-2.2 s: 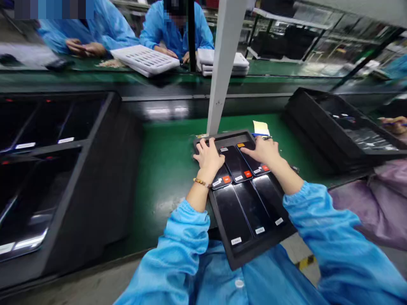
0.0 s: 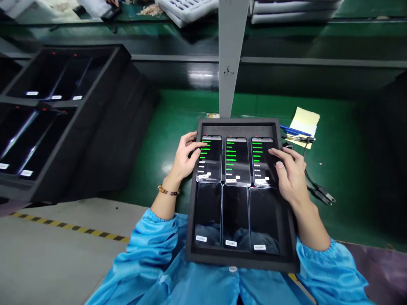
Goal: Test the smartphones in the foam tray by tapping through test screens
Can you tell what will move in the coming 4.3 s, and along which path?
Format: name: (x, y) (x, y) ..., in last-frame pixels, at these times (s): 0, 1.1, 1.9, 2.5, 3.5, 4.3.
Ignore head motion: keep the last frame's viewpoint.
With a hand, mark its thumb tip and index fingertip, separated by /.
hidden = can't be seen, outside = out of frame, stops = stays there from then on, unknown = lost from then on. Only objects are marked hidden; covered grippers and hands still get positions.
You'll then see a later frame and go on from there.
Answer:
left hand: (200, 149)/(207, 146) (227, 152)/(235, 149) (201, 138)/(206, 134) (198, 141)/(200, 131) (201, 145)/(196, 127) (202, 155)/(198, 127)
right hand: (278, 163)/(271, 150) (284, 166)/(271, 155) (281, 164)/(272, 151) (281, 172)/(272, 158) (272, 174)/(265, 160) (275, 175)/(263, 164)

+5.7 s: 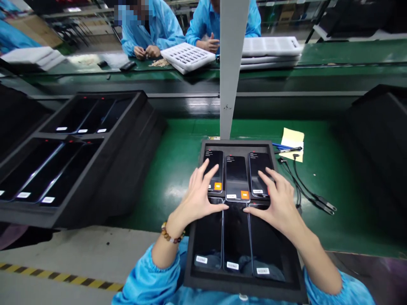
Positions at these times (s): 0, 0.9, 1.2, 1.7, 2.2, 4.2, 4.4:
black smartphone: (237, 176) (236, 167) stops
black smartphone: (209, 239) (209, 239) (209, 239) (212, 238) (214, 246) (240, 267) (240, 267)
black smartphone: (237, 239) (237, 239) (237, 239) (238, 240) (240, 242) (245, 254) (245, 254)
black smartphone: (267, 243) (267, 243) (267, 243) (266, 246) (269, 248) (284, 266) (275, 253)
left hand: (226, 204)/(217, 164) (213, 183)/(198, 157) (213, 218)/(214, 206) (231, 214)/(229, 202) (235, 213)/(231, 204) (207, 201)/(199, 183) (202, 201)/(197, 187)
right hand: (248, 203)/(262, 171) (271, 187)/(286, 164) (273, 243)/(275, 223) (244, 212)/(242, 201) (240, 206)/(243, 208) (285, 227)/(283, 208) (281, 237)/(284, 211)

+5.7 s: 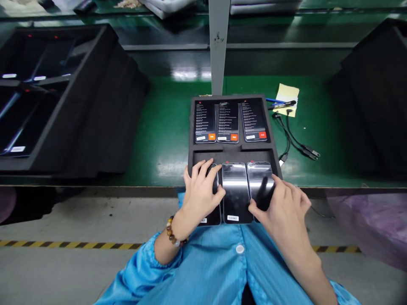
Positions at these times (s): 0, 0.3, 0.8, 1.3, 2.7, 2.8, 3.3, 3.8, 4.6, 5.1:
left hand: (218, 185)/(221, 167) (216, 185)/(221, 167) (228, 200)/(248, 183) (232, 200)/(250, 183) (195, 167)/(197, 154) (197, 173)/(200, 161) (200, 201)/(206, 195) (196, 192)/(203, 184) (186, 177)/(189, 169) (193, 187)/(199, 181)
right hand: (254, 196)/(271, 176) (254, 197)/(270, 180) (277, 195)/(293, 178) (281, 194)/(286, 178) (282, 189)/(275, 173) (283, 191)/(276, 175) (281, 205)/(270, 193) (267, 202)/(255, 187) (282, 196)/(269, 182) (252, 199)/(238, 184)

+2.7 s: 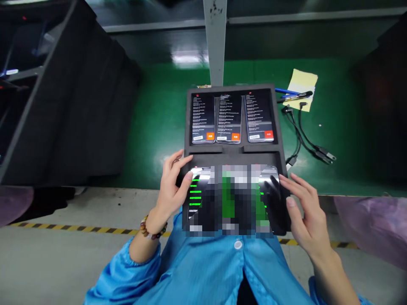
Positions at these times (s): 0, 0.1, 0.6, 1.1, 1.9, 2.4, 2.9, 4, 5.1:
left hand: (191, 173)/(192, 159) (192, 181)/(195, 167) (195, 211)/(201, 204) (191, 201)/(198, 194) (179, 184)/(183, 176) (188, 195)/(195, 189) (185, 218)/(195, 208) (189, 186)/(192, 173) (181, 238)/(191, 226)
right hand: (287, 202)/(281, 183) (288, 204)/(281, 186) (285, 219)/(273, 205) (269, 215)/(256, 198) (287, 209)/(272, 193) (252, 211)/(237, 194) (250, 210)/(235, 193) (260, 193)/(249, 177) (239, 241)/(219, 230)

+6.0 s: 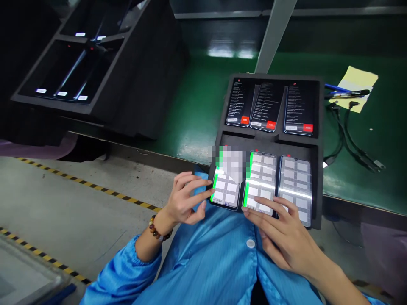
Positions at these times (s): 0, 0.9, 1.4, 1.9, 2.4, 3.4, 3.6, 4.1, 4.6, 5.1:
left hand: (202, 201)/(217, 192) (222, 211)/(240, 204) (223, 188)/(241, 179) (228, 163)/(246, 150) (216, 160)/(226, 147) (212, 205)/(229, 196) (213, 207)/(227, 201) (223, 205)/(238, 195) (216, 192)/(228, 182) (209, 188)/(220, 178)
right hand: (264, 230)/(245, 216) (292, 231)/(273, 211) (291, 201)/(275, 182) (289, 171)/(275, 157) (268, 167)/(253, 150) (277, 221)/(259, 203) (278, 225)/(259, 208) (287, 220)/(271, 201) (263, 207)/(247, 186) (268, 202)/(254, 181)

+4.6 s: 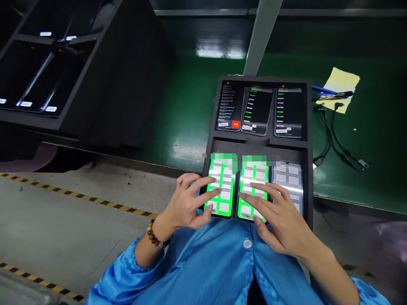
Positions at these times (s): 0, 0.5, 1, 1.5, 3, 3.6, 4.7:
left hand: (210, 203)/(222, 191) (203, 199)/(213, 187) (204, 192)/(214, 181) (204, 183)/(213, 174) (209, 174)/(218, 165) (228, 182)/(234, 172) (230, 162)/(220, 138)
right hand: (258, 216)/(241, 196) (262, 210)/(247, 189) (281, 207)/(266, 188) (280, 196)/(268, 176) (295, 209)/(279, 190) (285, 235)/(270, 212) (306, 206)/(296, 185)

